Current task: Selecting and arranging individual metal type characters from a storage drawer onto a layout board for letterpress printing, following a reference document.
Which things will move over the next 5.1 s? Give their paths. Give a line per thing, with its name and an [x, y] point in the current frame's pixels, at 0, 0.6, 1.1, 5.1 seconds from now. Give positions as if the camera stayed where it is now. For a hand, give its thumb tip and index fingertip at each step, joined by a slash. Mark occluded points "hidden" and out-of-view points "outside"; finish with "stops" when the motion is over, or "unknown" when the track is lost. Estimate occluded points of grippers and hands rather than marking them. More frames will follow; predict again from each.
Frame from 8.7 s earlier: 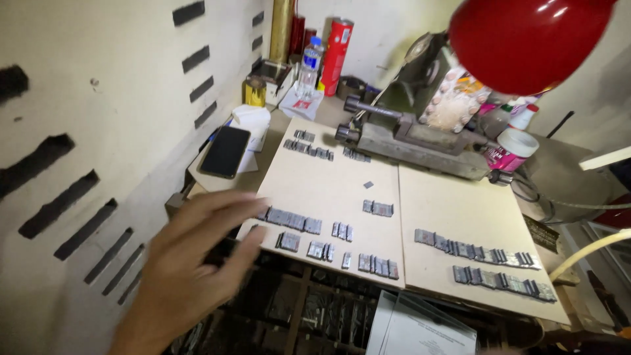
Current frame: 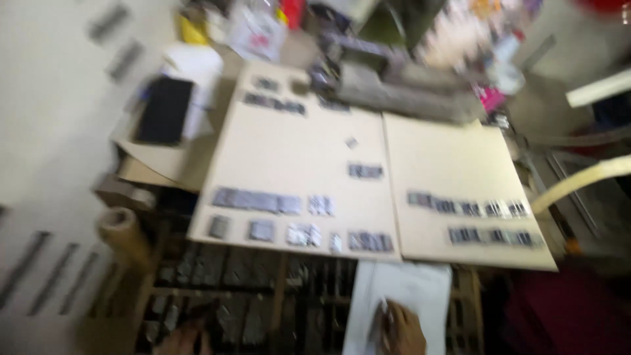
left hand: [201, 326]/[201, 319] [196, 320]/[198, 313] [195, 318]/[198, 311] [252, 322]/[254, 309]
right hand: [383, 322]/[389, 299] [386, 331]/[389, 320] [399, 339]/[392, 329] [397, 321]/[393, 314]

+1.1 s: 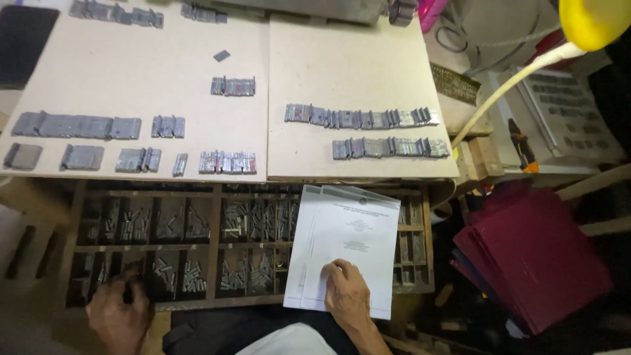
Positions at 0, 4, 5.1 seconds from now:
left hand: [130, 277]/[133, 271] [183, 275]/[183, 263] [254, 188]/[267, 177]
right hand: [335, 278]/[327, 269] [340, 263]/[337, 256] [447, 152]/[428, 130]

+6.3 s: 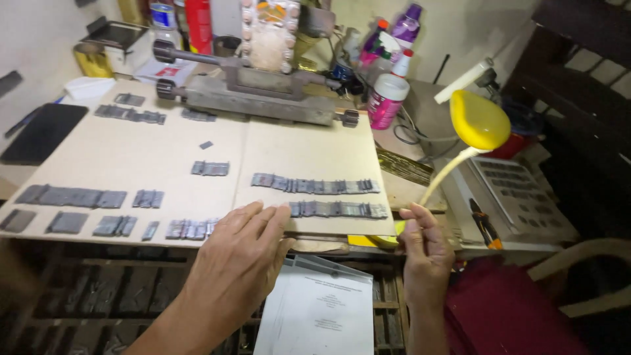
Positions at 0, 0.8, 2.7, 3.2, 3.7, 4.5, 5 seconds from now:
left hand: [291, 243]/[288, 210] [298, 247]/[294, 216] [305, 354]/[304, 337] outside/[289, 343] outside/[284, 344] [281, 353]/[284, 337] outside/[285, 338]
right hand: [410, 223]/[408, 206] [390, 227]/[387, 208] unknown

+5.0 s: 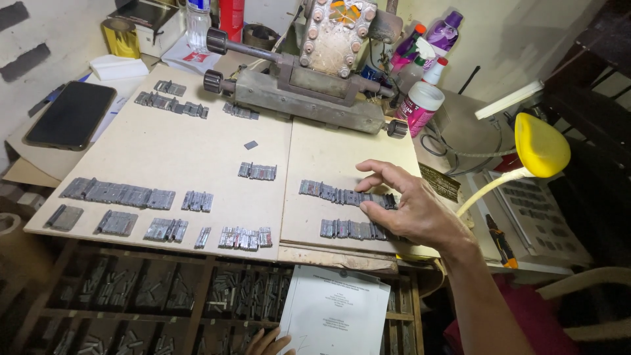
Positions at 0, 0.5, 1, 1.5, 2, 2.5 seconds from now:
right hand: [363, 206]/[356, 168] [365, 206]/[358, 169] [358, 215]/[351, 184] [356, 210]/[349, 188] [352, 209]/[344, 194] [350, 208]/[345, 196]

